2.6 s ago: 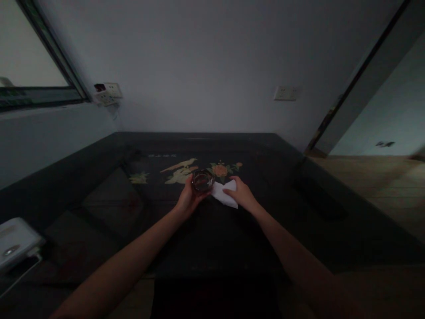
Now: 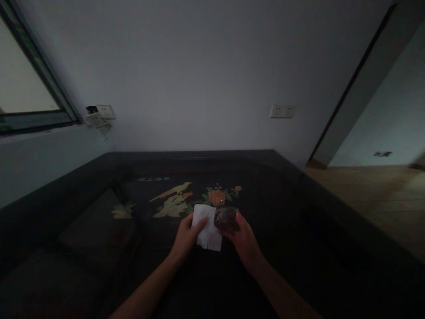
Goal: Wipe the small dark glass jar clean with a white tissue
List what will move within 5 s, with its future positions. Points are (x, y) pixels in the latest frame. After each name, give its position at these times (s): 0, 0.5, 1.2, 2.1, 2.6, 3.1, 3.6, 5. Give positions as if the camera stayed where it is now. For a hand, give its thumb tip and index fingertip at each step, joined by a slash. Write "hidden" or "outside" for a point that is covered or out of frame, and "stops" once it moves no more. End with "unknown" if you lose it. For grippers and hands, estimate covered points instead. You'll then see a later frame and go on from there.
small dark glass jar: (226, 220) (228, 222) (226, 222) (224, 220) (223, 224) (219, 230) stops
white tissue: (207, 227) (210, 226) (211, 227) (205, 222) (215, 223) (209, 221) stops
left hand: (209, 219)/(208, 217) (208, 217)/(212, 217) (217, 231)/(221, 217) (203, 216)/(212, 212) (212, 225)/(215, 211) (205, 218)/(214, 214) (205, 221)/(212, 216) (209, 221)/(211, 214)
right hand: (236, 212)/(228, 212) (241, 216)/(228, 214) (238, 217)/(227, 214) (232, 218)/(226, 215) (227, 220)/(223, 219) (229, 220)/(219, 221) (224, 225)/(219, 221) (214, 234)/(214, 221)

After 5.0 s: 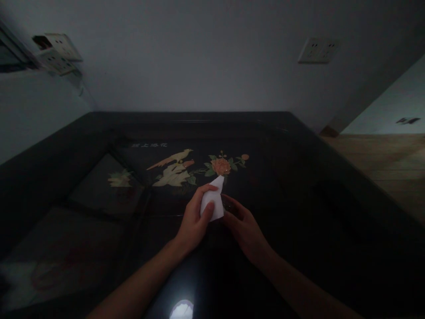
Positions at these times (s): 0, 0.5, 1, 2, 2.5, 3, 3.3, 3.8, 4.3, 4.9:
small dark glass jar: (225, 206) (222, 208) (219, 202) (216, 179) (219, 182) (221, 181) (216, 181) (217, 185) (210, 184) (216, 186)
white tissue: (213, 198) (212, 200) (210, 194) (206, 177) (210, 178) (211, 176) (206, 178) (209, 176) (202, 175) (209, 175)
left hand: (215, 200)/(217, 189) (210, 197)/(217, 185) (208, 191)/(216, 186) (208, 173)/(211, 163) (206, 175)/(212, 164) (212, 174)/(214, 165) (204, 170)/(212, 167) (209, 178)/(215, 167) (202, 169)/(211, 170) (208, 181)/(215, 168)
right hand: (221, 212)/(220, 196) (220, 210)/(217, 198) (217, 213)/(219, 194) (217, 184)/(218, 169) (215, 186)/(216, 171) (215, 186)/(216, 170) (215, 186)/(216, 172) (219, 185)/(215, 175) (214, 190)/(214, 175) (219, 186)/(213, 176)

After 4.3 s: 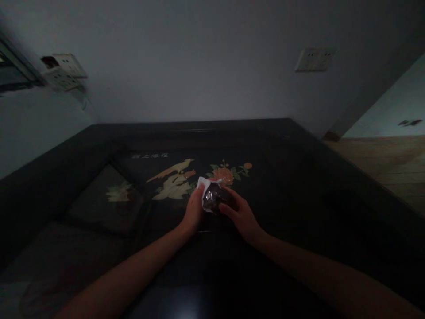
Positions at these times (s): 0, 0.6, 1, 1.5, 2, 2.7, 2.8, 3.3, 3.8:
small dark glass jar: (213, 198) (220, 200) (220, 201) (214, 196) (224, 203) (214, 196) (216, 197) (224, 202) (218, 200)
white tissue: (205, 188) (212, 190) (213, 191) (207, 185) (219, 197) (206, 185) (207, 186) (217, 197) (211, 187)
left hand: (204, 182)/(214, 182) (212, 196)/(219, 181) (212, 194)/(220, 181) (202, 183)/(213, 186) (219, 201)/(229, 185) (203, 181)/(214, 185) (204, 182)/(215, 183) (217, 197)/(228, 188) (212, 184)/(221, 183)
right hand: (218, 205)/(218, 187) (223, 201)/(216, 188) (222, 199)/(216, 190) (221, 201)/(216, 188) (220, 201)/(214, 192) (224, 200)/(216, 189) (224, 201)/(215, 189) (219, 212)/(213, 196) (219, 207)/(214, 191)

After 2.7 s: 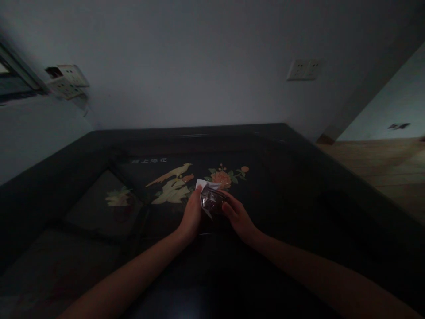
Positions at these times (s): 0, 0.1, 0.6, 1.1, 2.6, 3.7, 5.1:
small dark glass jar: (212, 198) (214, 199) (221, 204) (216, 202) (210, 202) stops
white tissue: (204, 188) (205, 189) (215, 199) (209, 190) (204, 186) stops
left hand: (201, 184)/(212, 188) (202, 185)/(212, 186) (215, 199)/(225, 190) (210, 186)/(219, 185) (207, 181)/(216, 187) (208, 182)/(215, 188) (202, 182)/(210, 188)
right hand: (221, 202)/(213, 192) (221, 203)/(213, 192) (217, 213)/(211, 199) (217, 209)/(211, 194) stops

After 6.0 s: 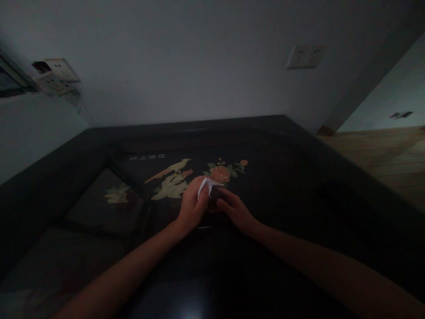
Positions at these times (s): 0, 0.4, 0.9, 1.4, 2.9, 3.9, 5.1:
white tissue: (207, 186) (204, 180) (220, 196) (205, 187) (208, 187) (204, 184) (204, 185)
left hand: (207, 185)/(216, 185) (197, 172)/(209, 182) (218, 195)/(226, 183) (201, 177)/(212, 179) (209, 184)/(214, 179) (202, 179)/(212, 178) (203, 180)/(212, 180)

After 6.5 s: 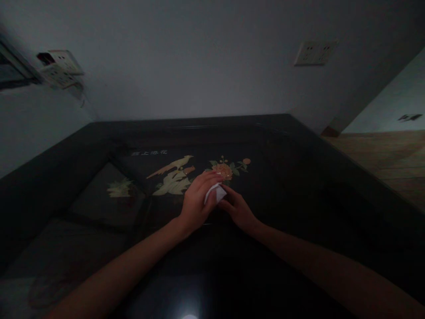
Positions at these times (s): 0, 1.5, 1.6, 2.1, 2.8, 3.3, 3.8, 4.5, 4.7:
small dark glass jar: (220, 200) (218, 198) (217, 196) (212, 195) (215, 197) (213, 197) (220, 202) (217, 199) hidden
white tissue: (217, 192) (214, 189) (210, 186) (204, 183) (208, 186) (208, 184) (218, 194) (212, 190) (219, 193)
left hand: (215, 192)/(225, 181) (212, 184)/(222, 181) (209, 178)/(219, 178) (204, 175)/(216, 178) (209, 177)/(219, 179) (203, 177)/(216, 178) (213, 187)/(225, 182) (208, 180)/(217, 176) (218, 193)/(225, 182)

